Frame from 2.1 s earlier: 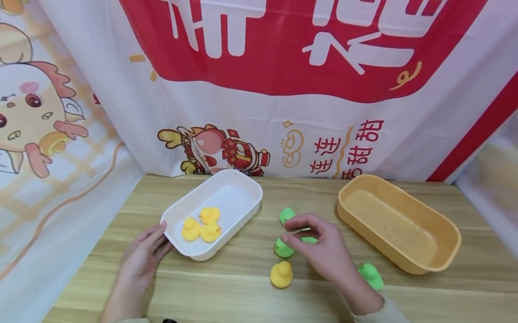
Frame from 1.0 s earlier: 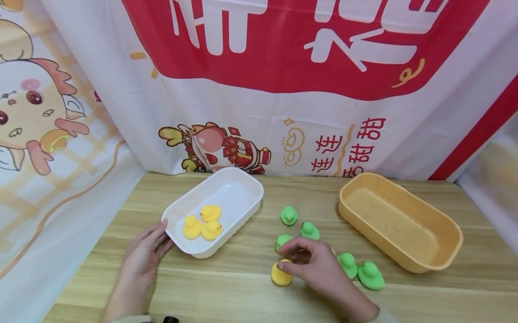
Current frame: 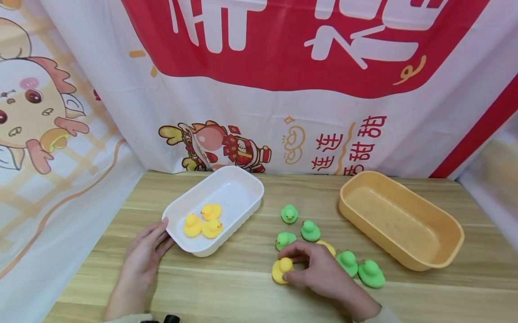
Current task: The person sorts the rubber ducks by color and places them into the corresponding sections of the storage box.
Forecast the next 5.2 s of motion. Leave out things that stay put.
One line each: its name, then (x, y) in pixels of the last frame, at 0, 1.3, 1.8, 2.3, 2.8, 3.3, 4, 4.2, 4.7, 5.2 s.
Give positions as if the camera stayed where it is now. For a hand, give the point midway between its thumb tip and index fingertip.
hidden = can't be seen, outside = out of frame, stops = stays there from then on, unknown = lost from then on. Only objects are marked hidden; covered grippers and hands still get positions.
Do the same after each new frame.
yellow rubber duck: (282, 270) (289, 256) (301, 244) (285, 232) (252, 217) (228, 200) (226, 209) (227, 210) (228, 213) (230, 213)
right hand: (276, 265) (286, 250) (297, 238) (281, 227) (247, 213) (223, 197) (220, 205) (223, 206) (224, 210) (220, 206)

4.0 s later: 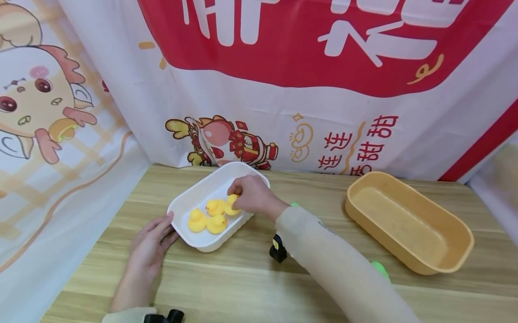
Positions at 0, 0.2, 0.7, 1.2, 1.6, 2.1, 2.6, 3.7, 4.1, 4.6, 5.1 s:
right hand: (226, 201) (228, 203) (229, 207) (226, 202) (224, 199) (224, 195) (226, 189) (286, 197) (313, 218) (322, 237) (321, 247)

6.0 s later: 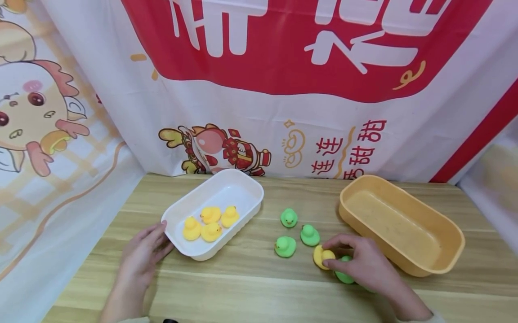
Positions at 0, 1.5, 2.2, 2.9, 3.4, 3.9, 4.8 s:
yellow rubber duck: (324, 257) (324, 257) (323, 257) (326, 243) (325, 242) (300, 222) (238, 190)
right hand: (316, 254) (320, 257) (319, 257) (322, 242) (321, 240) (297, 222) (235, 189)

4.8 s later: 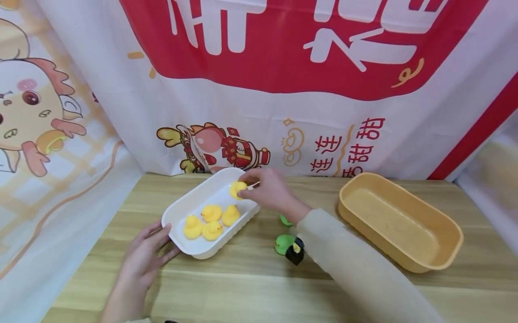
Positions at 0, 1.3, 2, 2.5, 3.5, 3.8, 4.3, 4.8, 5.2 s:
yellow rubber duck: (238, 189) (225, 196) stops
right hand: (235, 188) (221, 192) (219, 195) (217, 191) (222, 179) (249, 180) (359, 196) (436, 214) (435, 220)

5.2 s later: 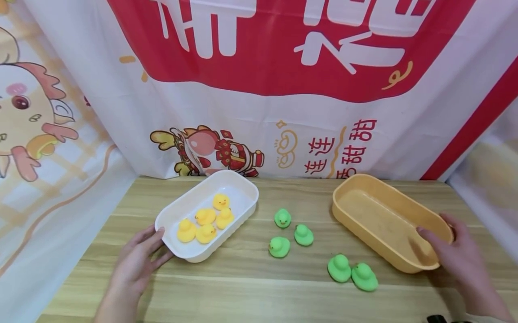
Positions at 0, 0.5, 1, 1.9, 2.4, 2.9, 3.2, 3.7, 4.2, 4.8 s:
green rubber duck: (282, 218) (282, 218) (282, 218) (282, 218) (283, 217) (285, 219) (285, 217) (286, 216) (286, 217) (289, 204)
left hand: (162, 226) (162, 226) (145, 214) (270, 205) (280, 216) (283, 218) (284, 217) (284, 216) (284, 217) (289, 204)

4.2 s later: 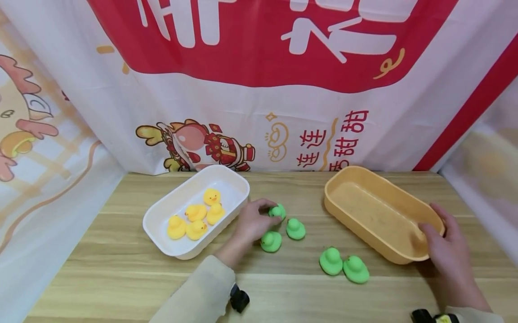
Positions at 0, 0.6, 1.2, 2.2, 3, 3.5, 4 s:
green rubber duck: (278, 212) (280, 199) (321, 191) (375, 211) (393, 236) (394, 240) (395, 241)
left hand: (276, 212) (280, 199) (320, 191) (374, 214) (387, 237) (387, 238) (392, 238)

